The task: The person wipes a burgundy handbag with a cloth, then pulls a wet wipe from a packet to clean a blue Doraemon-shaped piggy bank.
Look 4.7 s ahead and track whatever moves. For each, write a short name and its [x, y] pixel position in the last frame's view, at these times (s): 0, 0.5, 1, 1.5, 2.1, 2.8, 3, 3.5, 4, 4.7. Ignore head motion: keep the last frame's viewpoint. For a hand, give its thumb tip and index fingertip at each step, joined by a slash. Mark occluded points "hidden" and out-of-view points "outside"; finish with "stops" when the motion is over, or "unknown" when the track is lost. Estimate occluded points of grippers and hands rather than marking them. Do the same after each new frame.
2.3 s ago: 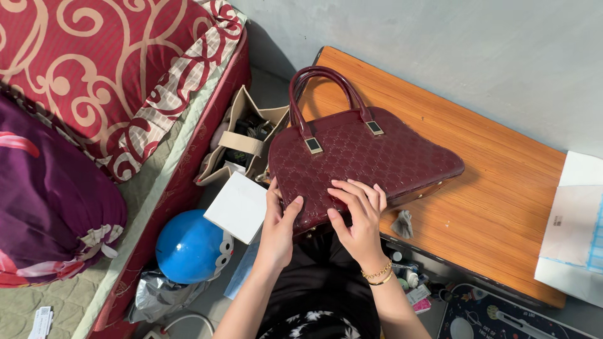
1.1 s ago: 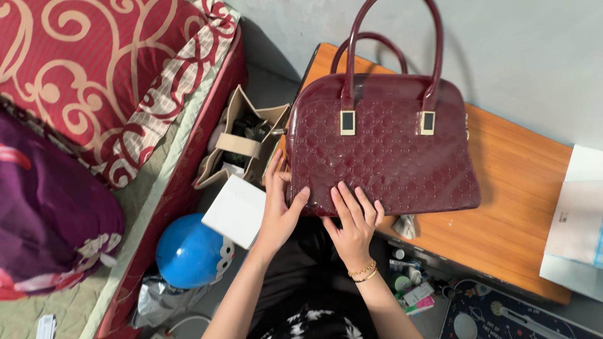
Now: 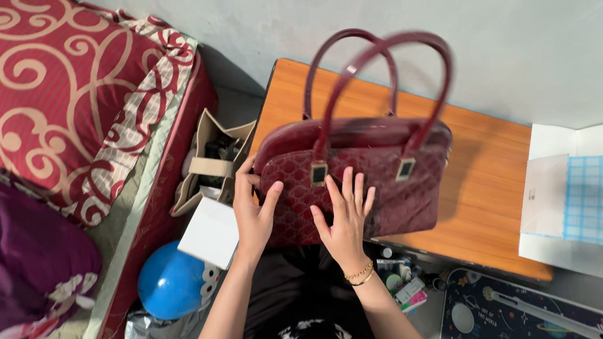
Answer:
burgundy handbag: [351, 179] [358, 172] [351, 176] [350, 169] [336, 173] [323, 175] [333, 172] [430, 193] [454, 181] [464, 183]
left hand: [280, 182]/[263, 187] [288, 164]/[270, 163] [281, 183]/[256, 156] [299, 213]/[291, 187] [331, 161]/[313, 101] [325, 139]/[327, 129] [339, 128]/[355, 109] [495, 163]/[514, 123] [476, 212]/[492, 181] [482, 248]/[500, 208]
right hand: [314, 207]/[330, 180] [315, 190]/[337, 164] [307, 233]/[312, 212] [339, 261]/[340, 247] [398, 190]/[460, 150] [384, 164]/[398, 147] [403, 166]/[423, 156] [521, 212]/[525, 220] [509, 217]/[550, 228] [495, 252]/[528, 260]

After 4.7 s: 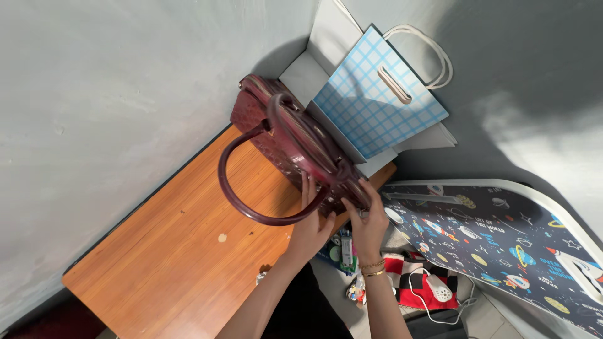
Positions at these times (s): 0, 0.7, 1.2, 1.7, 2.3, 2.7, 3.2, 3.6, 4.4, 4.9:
burgundy handbag: [297, 146] [318, 129] [305, 110] stops
left hand: [333, 214]/[311, 176] [352, 198]/[333, 158] [325, 227]/[328, 215] [256, 326]/[256, 309] outside outside outside outside outside outside
right hand: [343, 201]/[362, 182] [363, 182]/[387, 164] [361, 216]/[370, 204] [282, 288]/[280, 281] outside outside outside outside outside [178, 336]/[168, 313]

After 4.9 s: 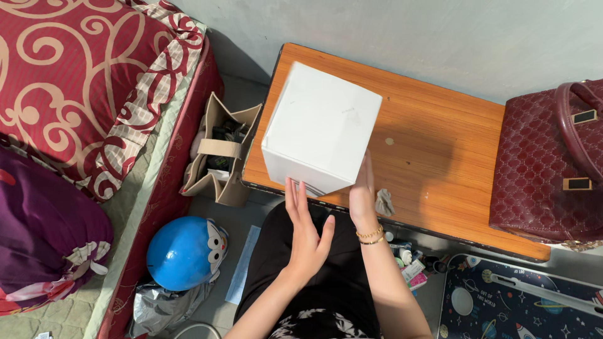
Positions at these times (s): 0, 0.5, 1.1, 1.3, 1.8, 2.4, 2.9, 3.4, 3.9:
tall white cardboard box: [320, 130] [326, 120] [322, 121] [330, 119] [328, 120] [349, 122] [367, 127] [413, 145] [400, 143]
left hand: [331, 216]/[298, 182] [276, 154]/[278, 134] [324, 196]/[295, 166] [283, 165]/[283, 140] [307, 191]/[282, 161] [294, 164]/[294, 141] [326, 168]/[322, 139] [398, 144]/[395, 109] [423, 143]/[417, 135]
right hand: [363, 158]/[356, 142] [322, 210]/[340, 182] [361, 152]/[354, 140] [345, 188]/[352, 168] [364, 159]/[370, 141] [348, 187]/[366, 168] [359, 170]/[377, 154] [414, 160]/[437, 155] [429, 157]/[455, 160]

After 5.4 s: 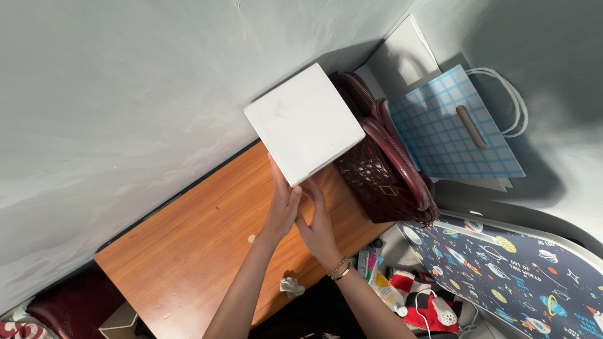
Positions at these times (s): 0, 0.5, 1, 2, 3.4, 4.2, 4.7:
tall white cardboard box: [303, 124] [317, 130] [311, 96] stops
crumpled white cloth: [291, 285] [291, 285] [291, 285] [289, 274] [266, 266] stops
left hand: [299, 183]/[269, 153] [302, 196]/[275, 157] [276, 249]/[278, 231] [292, 316]/[293, 300] outside outside outside
right hand: [292, 211]/[307, 178] [301, 202]/[317, 178] [299, 240]/[293, 230] [299, 297]/[289, 283] outside outside outside

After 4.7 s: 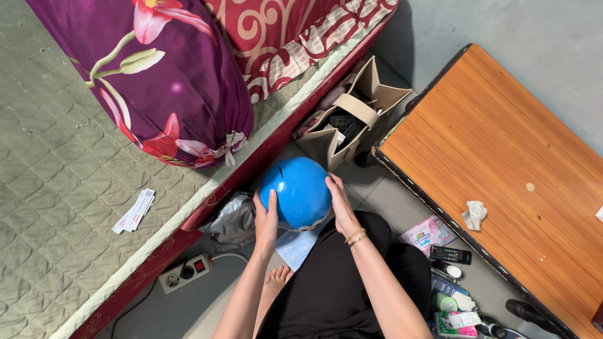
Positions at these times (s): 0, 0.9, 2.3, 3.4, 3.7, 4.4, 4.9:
blue Doraemon piggy bank: [295, 193] [461, 195] [488, 179] [413, 149] stops
black remote control: [450, 254] [450, 254] [450, 254] [450, 254] [450, 254] [466, 279] [474, 291]
left hand: [270, 191]/[260, 185] [498, 196]/[467, 140] [519, 184]/[522, 154] [414, 290]/[423, 281] [409, 289]/[426, 277] [440, 282]/[455, 274] [424, 286]/[436, 278]
right hand: [329, 179]/[328, 174] [556, 243]/[526, 217] [552, 251]/[549, 239] [439, 312]/[434, 304] [431, 309]/[425, 302] [438, 314]/[432, 306] [435, 309]/[429, 303]

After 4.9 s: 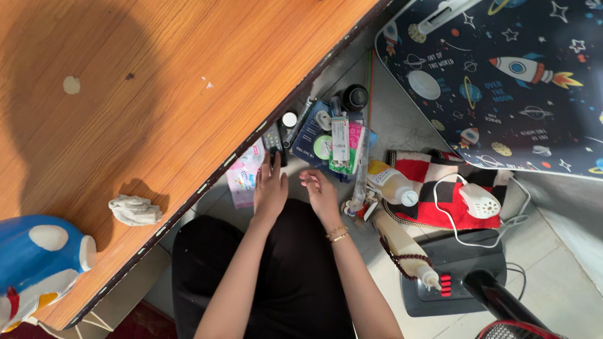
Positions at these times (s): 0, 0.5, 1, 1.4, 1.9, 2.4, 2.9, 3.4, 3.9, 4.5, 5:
pink wet wipes packet: [246, 175] [249, 189] [262, 189] [267, 193] outside hidden hidden hidden outside hidden hidden
black remote control: [273, 144] [278, 156] [293, 174] [300, 183] [294, 202] [287, 226] [277, 258] stops
left hand: [284, 176]/[276, 154] [269, 190]/[254, 171] [263, 185]/[242, 176] [269, 195]/[263, 192] [264, 250]/[258, 232] outside/[226, 327] outside outside outside outside outside
right hand: [306, 175]/[303, 173] [280, 186]/[273, 170] [295, 200]/[295, 188] [303, 201]/[306, 188] [309, 232]/[321, 202] outside outside outside outside outside outside

